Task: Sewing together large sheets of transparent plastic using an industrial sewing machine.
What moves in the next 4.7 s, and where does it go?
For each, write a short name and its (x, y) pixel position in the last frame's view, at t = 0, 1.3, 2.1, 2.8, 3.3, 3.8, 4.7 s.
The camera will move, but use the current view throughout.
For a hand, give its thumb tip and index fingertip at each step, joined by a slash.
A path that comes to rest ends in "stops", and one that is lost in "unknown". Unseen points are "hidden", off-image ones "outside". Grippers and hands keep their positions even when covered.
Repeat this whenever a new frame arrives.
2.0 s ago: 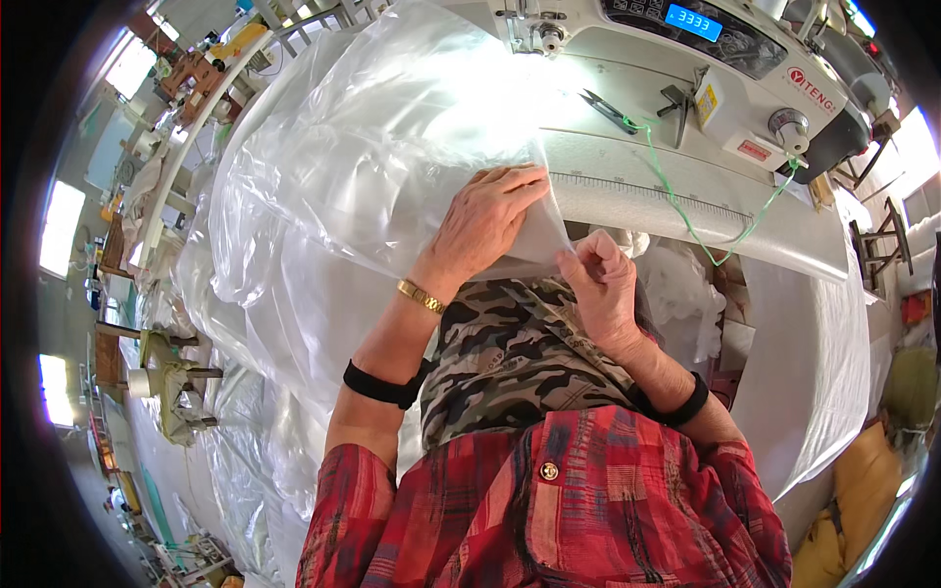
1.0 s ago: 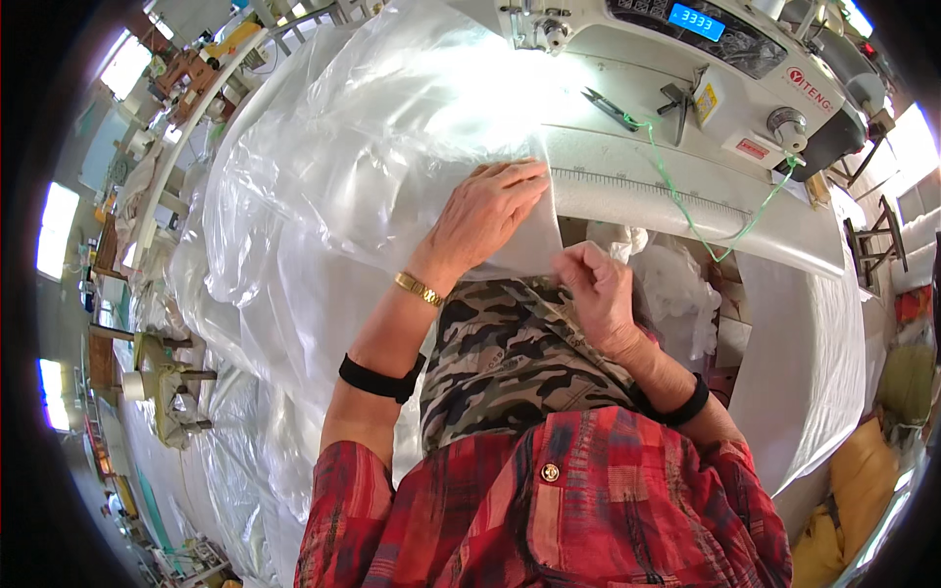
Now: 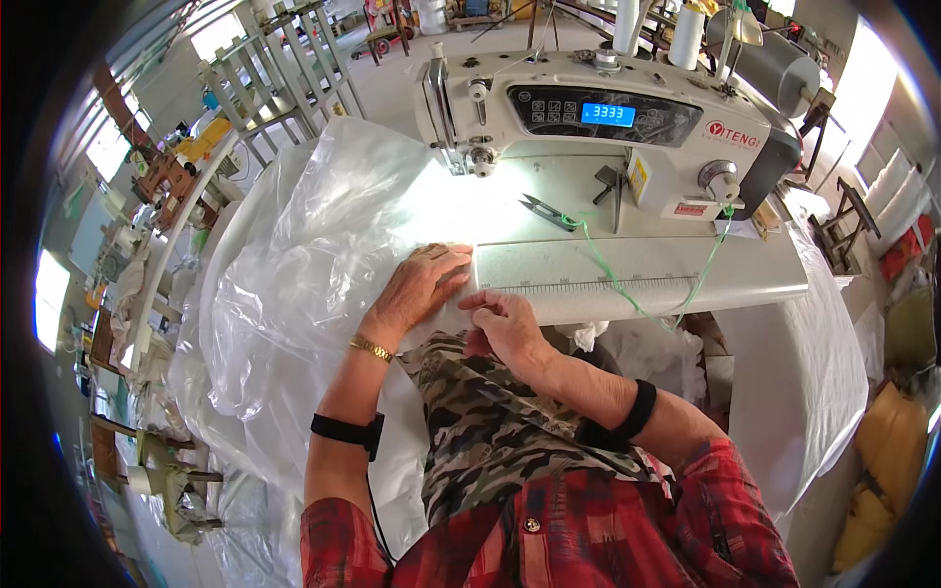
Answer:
large clear plastic sheet: (335, 265) (314, 280) (325, 269) (322, 270) (317, 271) (322, 270) (323, 260)
left hand: (464, 275)/(468, 258) (477, 272)/(473, 261) (474, 273)/(475, 258) (464, 296)/(470, 271) (470, 256)/(469, 241) (473, 239)/(470, 242) (463, 239)/(460, 248)
right hand: (475, 312)/(460, 310) (504, 302)/(486, 302) (502, 307)/(484, 308) (485, 334)/(467, 338) (488, 338)/(474, 339) (483, 339)/(472, 340) (469, 326)/(458, 332)

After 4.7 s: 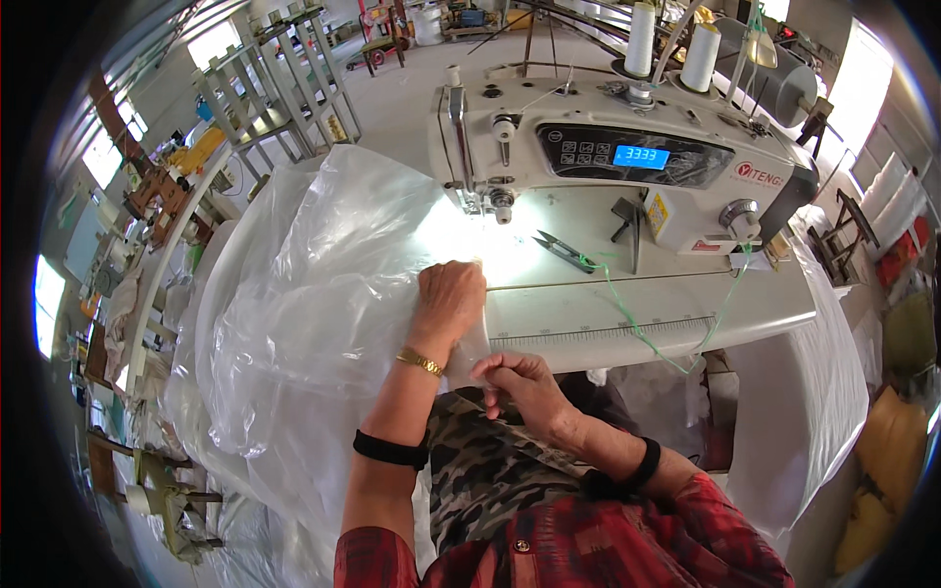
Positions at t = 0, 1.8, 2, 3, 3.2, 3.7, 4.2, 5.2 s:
left hand: (475, 277)/(472, 285) (474, 326)/(489, 309) (476, 326)/(487, 309) (490, 359)/(492, 343) (492, 364)/(493, 348) (495, 372)/(496, 359) (493, 369)/(498, 356) (486, 307)/(481, 298)
right hand: (486, 372)/(474, 380) (507, 340)/(499, 318) (508, 333)/(498, 318) (516, 324)/(503, 306) (516, 329)/(503, 314) (516, 334)/(501, 326) (494, 307)/(487, 281) (500, 295)/(486, 266)

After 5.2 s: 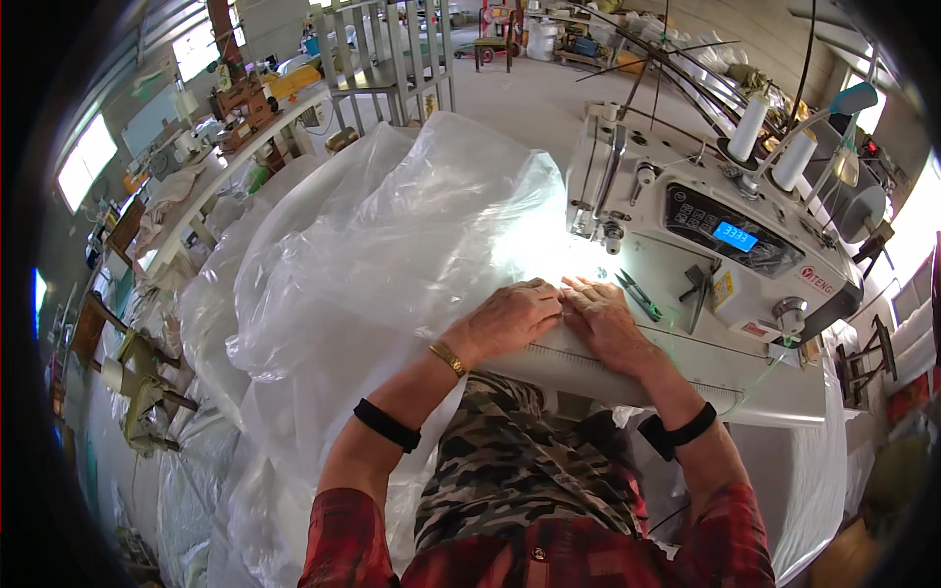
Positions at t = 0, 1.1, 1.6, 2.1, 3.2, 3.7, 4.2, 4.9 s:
large clear plastic sheet: (394, 265) (363, 273) (367, 273) (367, 271) (398, 303) (392, 333) (414, 336) (407, 351)
black thread snips with green cord: (640, 295) (630, 292) (573, 289) (554, 275) (680, 325) stops
left hand: (555, 323)/(553, 314) (519, 242)/(517, 237) (487, 256)/(483, 255) (492, 256)/(488, 255) (415, 352)/(419, 327) (258, 451)/(263, 460) (379, 544)/(376, 539) (232, 405)/(230, 413)
right hand: (569, 317)/(565, 287) (625, 302)/(640, 284) (581, 298)/(589, 294) (563, 288)/(564, 282) (611, 321)/(595, 319) (621, 310)/(603, 302) (643, 299)/(621, 289) (690, 324)/(671, 310)

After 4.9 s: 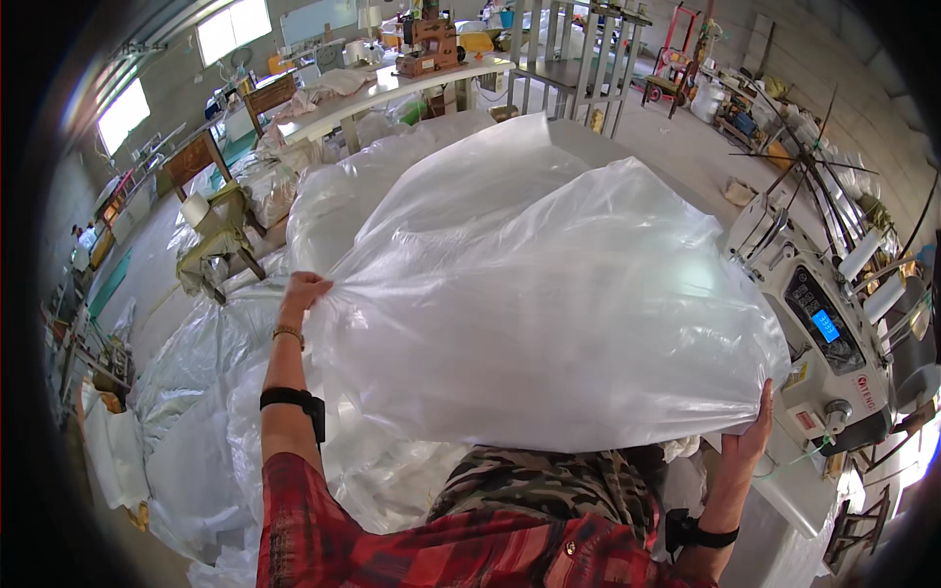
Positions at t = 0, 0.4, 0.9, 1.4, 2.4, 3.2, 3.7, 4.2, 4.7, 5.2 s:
large clear plastic sheet: (551, 309) (552, 306) (549, 305) (568, 319) (546, 343) (547, 342) (565, 333) (569, 333) (578, 339) (557, 320)
white translucent plastic sheet: (779, 559) (779, 559) (779, 559) (779, 559) (779, 559) (779, 559) outside outside outside outside
left hand: (331, 285)/(323, 291) (411, 222)/(374, 195) (360, 249)/(361, 245) (482, 194)/(500, 175) (590, 266)/(592, 252) (651, 341)/(668, 317) (642, 319)/(660, 302) (642, 315)/(659, 298) (649, 319)/(665, 294) (709, 578)/(753, 555)
right hand: (767, 387)/(756, 372) (761, 409)/(756, 390) (759, 415)/(753, 412) (731, 378)/(717, 397) (672, 420)/(653, 418) (670, 492)/(678, 488) outside outside unknown

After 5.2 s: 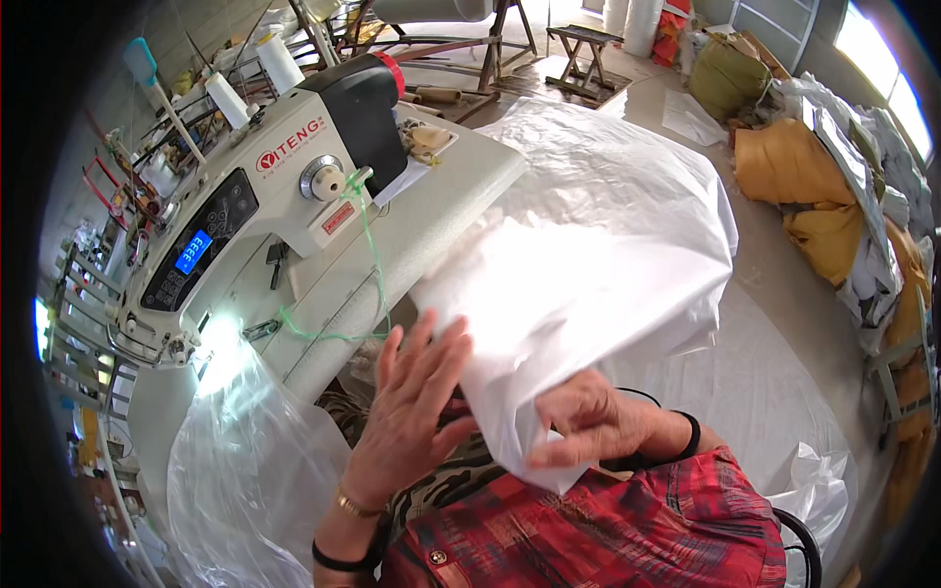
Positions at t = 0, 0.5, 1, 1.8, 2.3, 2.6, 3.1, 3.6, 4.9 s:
large clear plastic sheet: (250, 463) (250, 463) (250, 463) (250, 463) (250, 463) (250, 463) (250, 463) (250, 463) (217, 558)
white translucent plastic sheet: (566, 316) (520, 344) (392, 535) (219, 475) (217, 521) (224, 549) (224, 528) (223, 515) (255, 526)
left hand: (476, 418)/(454, 348) (472, 389)/(484, 365) (320, 528)/(325, 455) outside outside unknown
right hand: (532, 462)/(536, 447) (544, 387)/(535, 374) (325, 296)/(304, 277) (271, 289)/(276, 250) (204, 370)/(220, 367) (188, 427)/(213, 435) (366, 537)/(389, 530) (326, 504)/(339, 509) (247, 358)/(253, 354)

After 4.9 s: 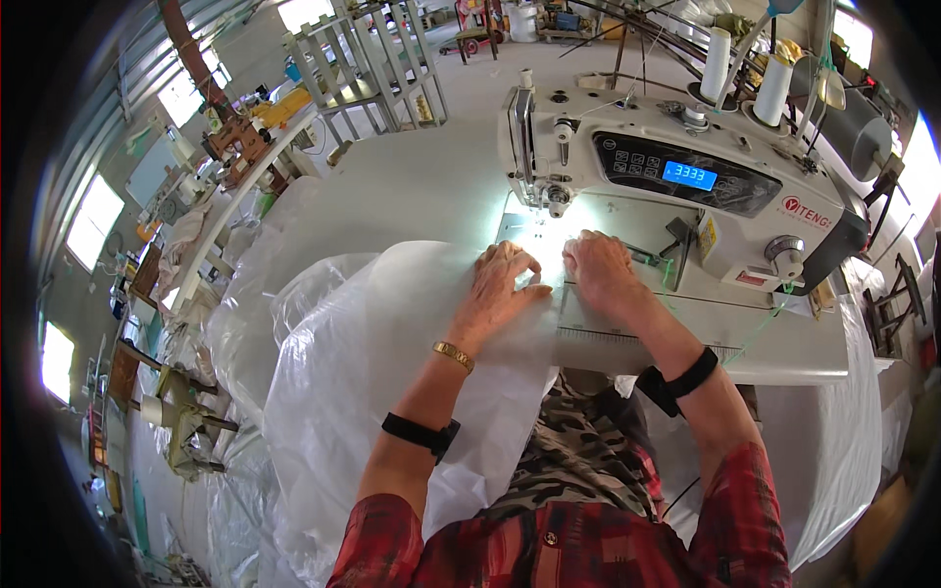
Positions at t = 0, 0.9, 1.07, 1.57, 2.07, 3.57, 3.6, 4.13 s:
large clear plastic sheet: (309, 316) (318, 308) (315, 309) (314, 309) (308, 317) (302, 342) (302, 343) (294, 337)
white translucent plastic sheet: (419, 375) (426, 370) (424, 370) (425, 372) (425, 371) (429, 405) stops
left hand: (544, 294)/(534, 269) (527, 291)/(505, 267) (524, 292)/(495, 265) (502, 267)/(488, 261) (511, 268)/(496, 254) (515, 295)/(496, 290) (514, 293)/(494, 288) (529, 270)/(508, 272)
right hand: (571, 262)/(575, 264) (547, 264)/(549, 260) (546, 265)/(547, 260) (545, 268)/(543, 267) (548, 270)/(544, 266) (543, 298)/(552, 302) (543, 297)/(552, 301) (524, 309)/(536, 310)

